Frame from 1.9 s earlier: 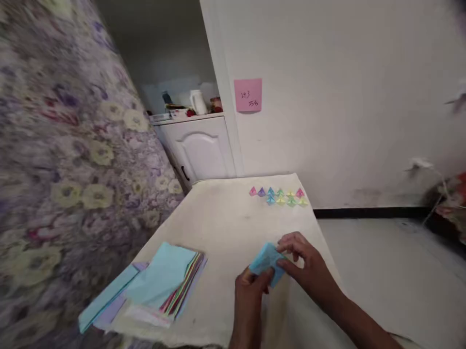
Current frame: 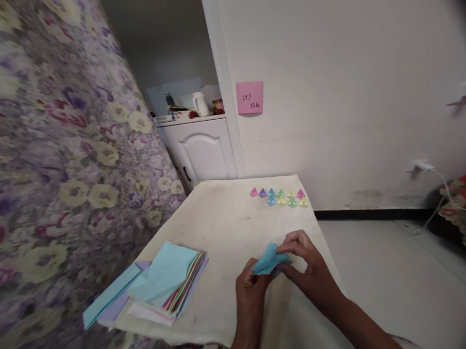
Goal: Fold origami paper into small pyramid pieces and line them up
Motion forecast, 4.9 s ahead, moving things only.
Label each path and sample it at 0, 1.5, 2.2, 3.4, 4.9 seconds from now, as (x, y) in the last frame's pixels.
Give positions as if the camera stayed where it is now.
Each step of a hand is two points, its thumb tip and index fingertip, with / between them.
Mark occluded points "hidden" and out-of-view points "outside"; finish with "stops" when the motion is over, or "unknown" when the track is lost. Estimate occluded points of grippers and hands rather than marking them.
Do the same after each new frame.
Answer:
light blue folded origami paper: (270, 260) (273, 264) (272, 260) (281, 273) (271, 267)
left hand: (273, 269)/(271, 277) (261, 260)/(275, 274) (271, 266)/(274, 267) (282, 276)/(283, 267) (268, 267)/(264, 268)
right hand: (282, 264)/(277, 255) (288, 270)/(273, 273) (276, 265)/(278, 244) (280, 262)/(287, 269) (271, 273)/(270, 263)

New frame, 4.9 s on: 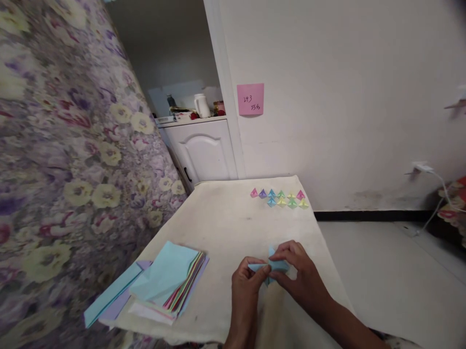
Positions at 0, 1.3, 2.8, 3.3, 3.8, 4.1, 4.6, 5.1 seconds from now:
light blue folded origami paper: (272, 266) (275, 279) (270, 265) (269, 264) (271, 265) (269, 265) (275, 259) (273, 262)
left hand: (269, 266)/(265, 267) (266, 261)/(264, 279) (275, 267)/(276, 265) (274, 267)/(273, 267) (276, 269)/(276, 268) (277, 270)/(278, 268) (280, 268)/(277, 255) (270, 264)/(272, 263)
right hand: (272, 272)/(271, 263) (279, 273)/(281, 277) (280, 264)/(282, 265) (285, 264)/(278, 262) (284, 265)/(279, 264) (280, 271)/(278, 272) (278, 268)/(279, 274) (280, 271)/(286, 276)

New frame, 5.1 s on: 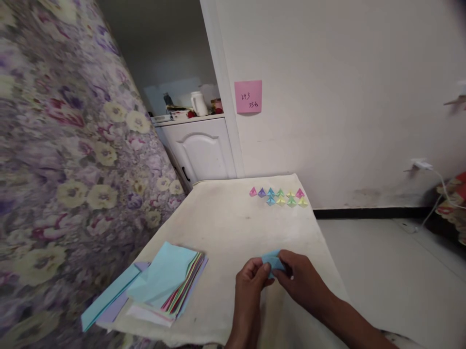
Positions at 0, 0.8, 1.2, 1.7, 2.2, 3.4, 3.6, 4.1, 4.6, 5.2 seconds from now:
light blue folded origami paper: (272, 262) (273, 267) (276, 273) (275, 267) (273, 263) (276, 270) (276, 268) (276, 263) (276, 263) (274, 270)
left hand: (269, 264)/(271, 263) (265, 260)/(268, 274) (269, 262)/(270, 274) (274, 265)/(274, 279) (281, 271)/(281, 279) (280, 271)/(279, 278) (282, 274)/(282, 280) (280, 274)/(280, 284) (281, 276)/(278, 285) (279, 275)/(276, 280)
right hand: (279, 272)/(285, 276) (275, 264)/(277, 269) (274, 265)/(282, 272) (276, 259)/(281, 267) (276, 258)/(281, 267) (277, 256)/(281, 265) (278, 254)/(283, 263) (276, 261)/(285, 266) (277, 258)/(288, 265) (275, 263)/(284, 267)

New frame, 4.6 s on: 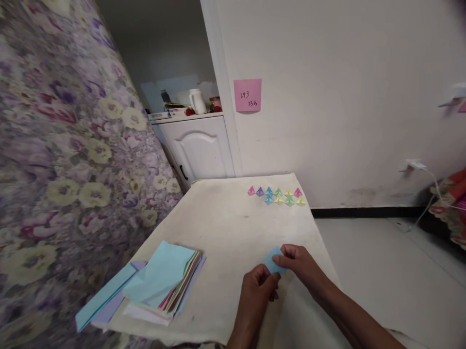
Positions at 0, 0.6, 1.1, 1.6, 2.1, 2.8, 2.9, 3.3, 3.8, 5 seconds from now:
light blue folded origami paper: (274, 262) (272, 269) (269, 269) (268, 266) (267, 264) (268, 264) (268, 265) (267, 265) (266, 264) (264, 267)
left hand: (279, 275)/(276, 284) (277, 274)/(273, 278) (273, 269)/(270, 279) (272, 268)/(270, 278) (271, 266)/(271, 278) (270, 266)/(273, 277) (271, 267)/(274, 278) (270, 266)/(272, 277) (270, 266)/(271, 273) (259, 261)/(266, 274)
right hand: (275, 257)/(286, 263) (273, 262)/(281, 266) (274, 263)/(278, 260) (275, 264)/(276, 257) (278, 261)/(276, 253) (276, 261)/(276, 258) (275, 262)/(277, 258) (274, 265)/(274, 263) (274, 264)/(270, 268) (274, 278)/(266, 265)

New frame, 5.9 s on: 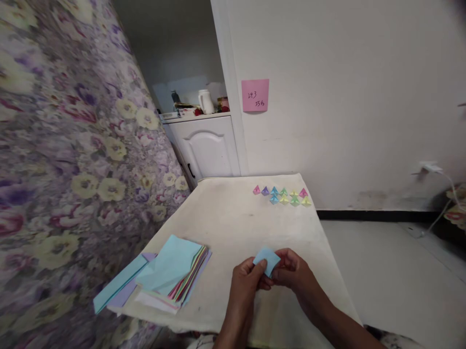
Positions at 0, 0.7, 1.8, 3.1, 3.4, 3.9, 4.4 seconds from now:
light blue folded origami paper: (267, 261) (268, 264) (266, 263) (268, 261) (268, 260) (272, 265) (273, 268)
left hand: (268, 260)/(270, 267) (271, 266)/(270, 273) (272, 267)/(268, 272) (264, 258)/(265, 269) (270, 263)/(268, 269) (274, 267)/(271, 276) (276, 269)/(273, 272)
right hand: (273, 273)/(275, 262) (272, 280)/(274, 270) (270, 265)/(273, 269) (270, 266)/(273, 268) (269, 267)/(273, 267) (272, 259)/(278, 266) (276, 259)/(282, 267)

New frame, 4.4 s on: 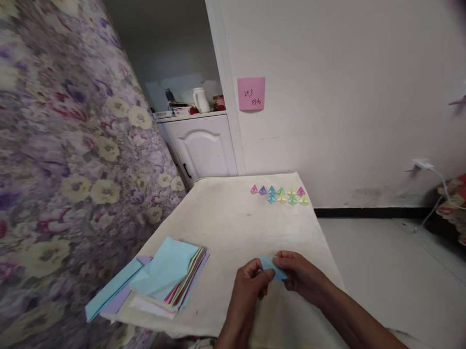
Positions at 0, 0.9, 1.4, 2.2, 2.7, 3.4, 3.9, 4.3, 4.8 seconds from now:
light blue folded origami paper: (272, 269) (269, 268) (269, 266) (269, 262) stops
left hand: (275, 270)/(272, 273) (271, 268)/(264, 273) (272, 269)/(267, 264) (269, 263)/(267, 263) (269, 264)/(268, 255) (264, 261)/(266, 256) (265, 261)/(265, 258) (267, 263)/(267, 255) (268, 263)/(264, 259)
right hand: (275, 259)/(281, 267) (270, 266)/(276, 269) (273, 268)/(276, 271) (279, 265)/(276, 264) (278, 264)/(275, 268) (275, 264)/(274, 270) (274, 268)/(273, 272) (274, 269)/(274, 273) (275, 264)/(279, 266)

